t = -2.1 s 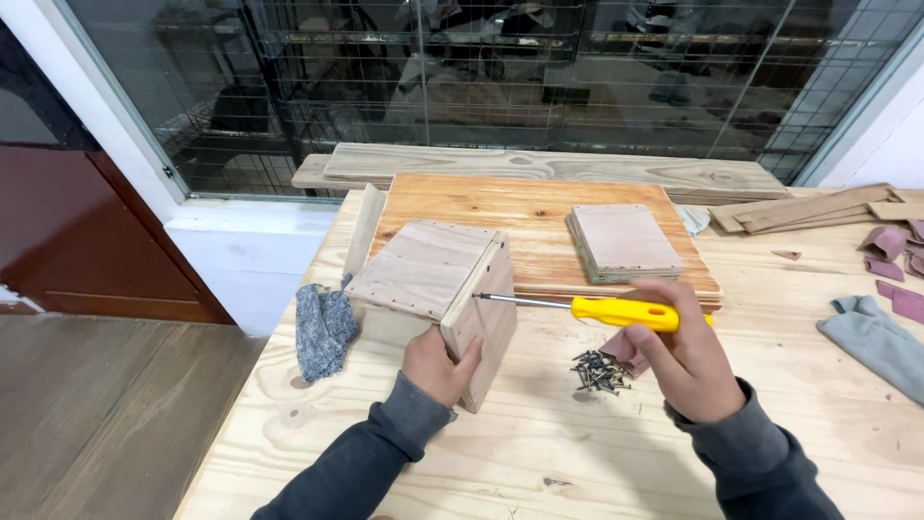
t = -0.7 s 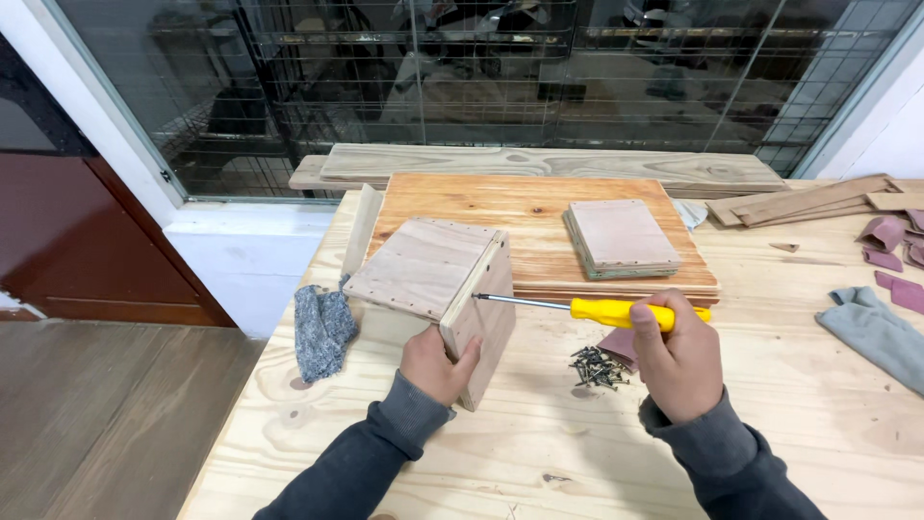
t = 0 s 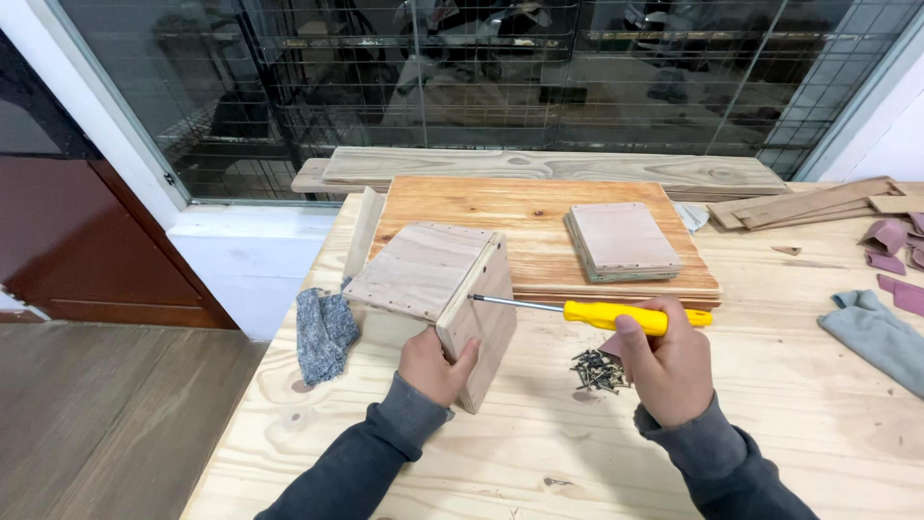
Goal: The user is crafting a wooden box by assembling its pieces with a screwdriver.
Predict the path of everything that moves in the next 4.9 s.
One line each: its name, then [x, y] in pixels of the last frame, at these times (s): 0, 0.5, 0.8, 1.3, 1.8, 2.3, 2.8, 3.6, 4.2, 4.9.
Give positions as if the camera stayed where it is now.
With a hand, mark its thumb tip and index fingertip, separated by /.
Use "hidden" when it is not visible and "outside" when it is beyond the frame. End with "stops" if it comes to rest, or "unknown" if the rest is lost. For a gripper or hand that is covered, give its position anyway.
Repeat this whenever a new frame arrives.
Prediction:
large yellow-handled screwdriver: [576, 311] [580, 311] [561, 327] [551, 349] [557, 344] [562, 344] [560, 337] [565, 337] [561, 339] [558, 344]
right hand: [628, 315]/[633, 312] [632, 307]/[636, 321] [585, 358]/[585, 321] [568, 364]/[553, 347] [568, 347]/[559, 371] [566, 367]/[568, 339] [556, 348]/[567, 324] [566, 348]/[564, 317] [580, 365]/[567, 337] [561, 360]/[560, 337]

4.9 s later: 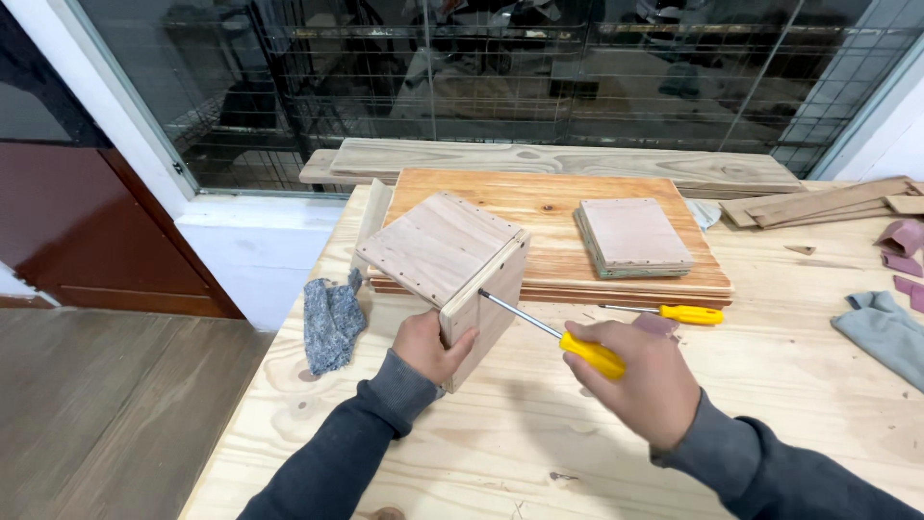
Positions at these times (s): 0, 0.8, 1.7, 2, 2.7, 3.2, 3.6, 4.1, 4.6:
large yellow-handled screwdriver: [569, 341] [572, 340] [577, 336] [569, 341] [579, 343] [576, 352] [582, 349] [601, 374] [589, 421]
L-shaped plywood box assembly: [461, 274] [462, 275] [460, 273] [459, 275] [461, 276] [461, 274] [464, 274] [478, 268] [479, 269]
left hand: [474, 332]/[444, 334] [478, 333]/[448, 335] [478, 331]/[448, 334] [476, 330]/[451, 326] [476, 331]/[450, 339] [480, 335]/[452, 340] [482, 337]/[450, 345] [481, 339]/[462, 337] [471, 332]/[458, 299]
right hand: [572, 357]/[570, 334] [580, 355]/[582, 336] [579, 338]/[578, 341] [570, 349]/[577, 332] [585, 337]/[581, 357] [572, 362]/[588, 346] [580, 349]/[587, 377] [606, 385]/[611, 365] [587, 431]/[595, 423]

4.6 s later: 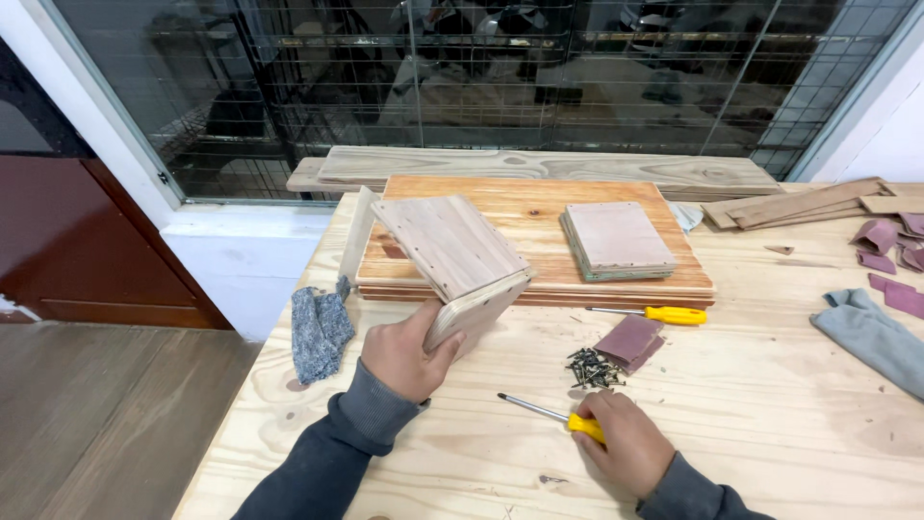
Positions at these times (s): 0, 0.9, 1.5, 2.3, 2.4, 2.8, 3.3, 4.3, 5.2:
L-shaped plywood box assembly: [465, 274] [472, 313] [483, 316] [483, 314] [485, 310] [481, 295] [449, 280] [484, 329] [513, 361]
square plywood panel with drilled holes: [619, 234] [602, 239] [604, 243] [605, 241] [607, 238] [609, 241] [513, 242] [498, 244] [498, 244]
square plywood panel with greenish edge: hidden hidden hidden hidden hidden [599, 254] [599, 254] [615, 258] [659, 234]
left hand: [458, 337]/[444, 304] [458, 350]/[464, 325] [466, 352]/[475, 321] [459, 353]/[468, 318] [457, 350]/[465, 316] [440, 338]/[443, 306] [410, 327]/[415, 294] [449, 351]/[465, 322] [488, 371]/[506, 348]
right hand: [576, 433]/[583, 424] [588, 269]/[647, 236] [595, 281]/[649, 239] [597, 280]/[646, 245] [594, 280]/[645, 248] [592, 273]/[643, 261] [484, 285]/[537, 262] [629, 275]/[656, 282] [702, 265]/[730, 249]

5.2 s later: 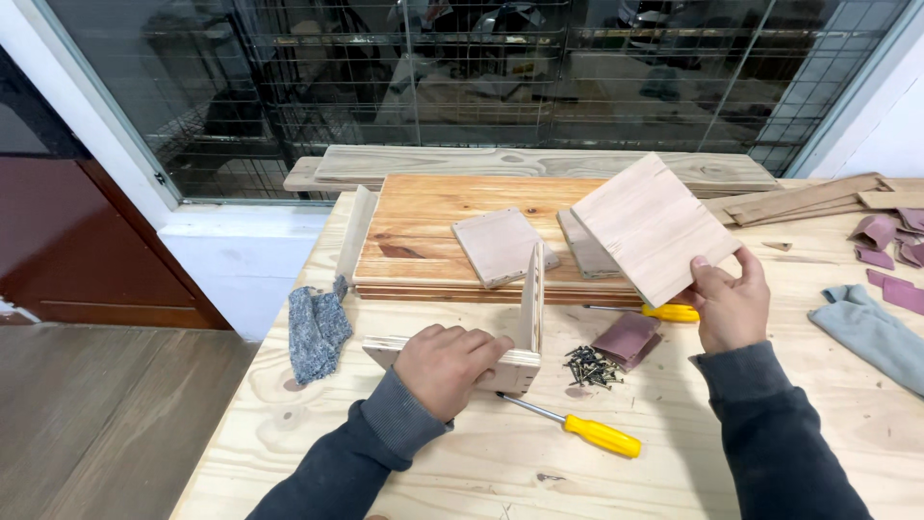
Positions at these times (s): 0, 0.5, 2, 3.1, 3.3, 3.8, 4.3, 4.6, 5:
L-shaped plywood box assembly: [511, 358] [532, 357] [492, 365] [511, 372] stops
square plywood panel with greenish edge: [655, 230] [654, 225] [472, 282] [486, 301] [484, 329] [490, 310] [484, 296] stops
left hand: [486, 369]/[504, 346] [518, 360]/[531, 331] [459, 361]/[449, 300] [477, 365]/[470, 323] [476, 366]/[467, 319] [474, 365]/[467, 327] [456, 329]/[475, 327] [445, 325]/[471, 304] [447, 326]/[477, 314]
right hand: [699, 260]/[727, 244] [705, 258]/[735, 236] [550, 263]/[552, 229] [551, 274]/[542, 250] [559, 260]/[551, 238] [536, 255]/[533, 251] [532, 260]/[527, 246] [537, 254]/[530, 242] [537, 250]/[531, 239]

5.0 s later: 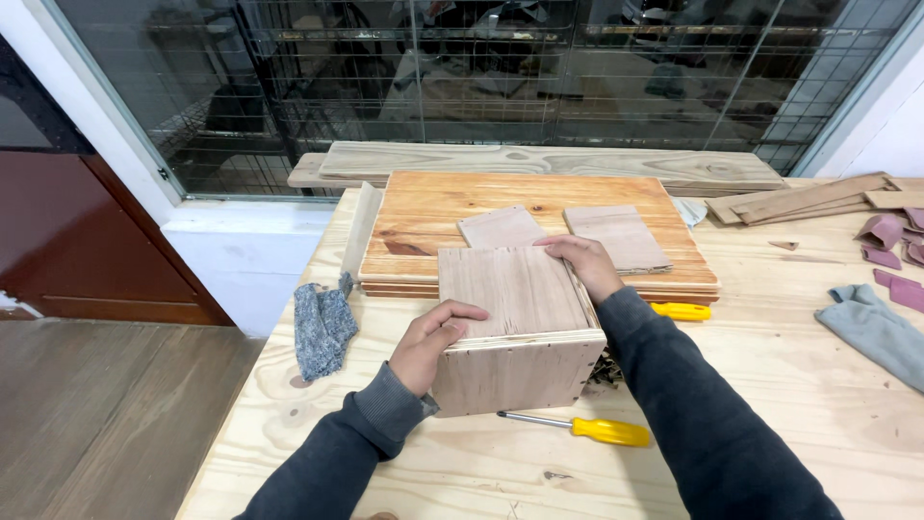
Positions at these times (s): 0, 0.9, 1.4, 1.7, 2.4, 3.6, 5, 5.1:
L-shaped plywood box assembly: [518, 370] [519, 370] [520, 372] [478, 372] [464, 373] stops
square plywood panel with greenish edge: [511, 292] [511, 294] [514, 291] [475, 291] [463, 292] stops
left hand: [457, 322]/[486, 310] [461, 323]/[485, 318] [460, 323]/[482, 319] [416, 319]/[439, 314] [403, 317]/[423, 314] stops
right hand: [545, 247]/[539, 236] [569, 234]/[547, 239] [604, 329]/[580, 293] [572, 328]/[555, 290] [587, 347]/[587, 342] [555, 303]/[553, 295] [560, 301]/[554, 302] [558, 294]/[550, 307]

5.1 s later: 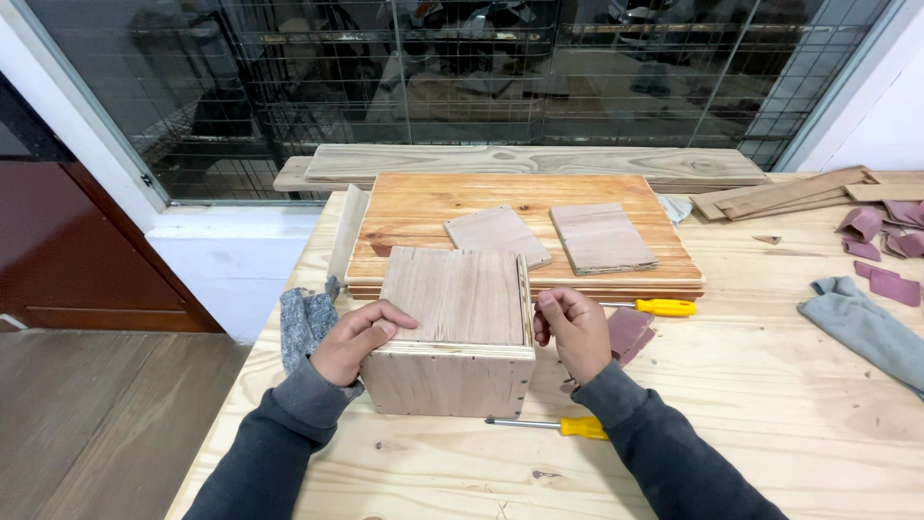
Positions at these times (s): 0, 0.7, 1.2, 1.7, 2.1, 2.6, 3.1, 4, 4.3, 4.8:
small dark screw: [536, 303] hidden hidden hidden hidden [565, 281] [538, 270] hidden hidden hidden
right hand: [544, 294]/[536, 307] [547, 304]/[539, 314] [549, 291]/[541, 337] [546, 305]/[542, 303] [545, 306]/[543, 309] [574, 279]/[568, 280] [549, 268]/[544, 269] [542, 255]/[532, 288] [543, 266]/[538, 268] [544, 258]/[537, 274]

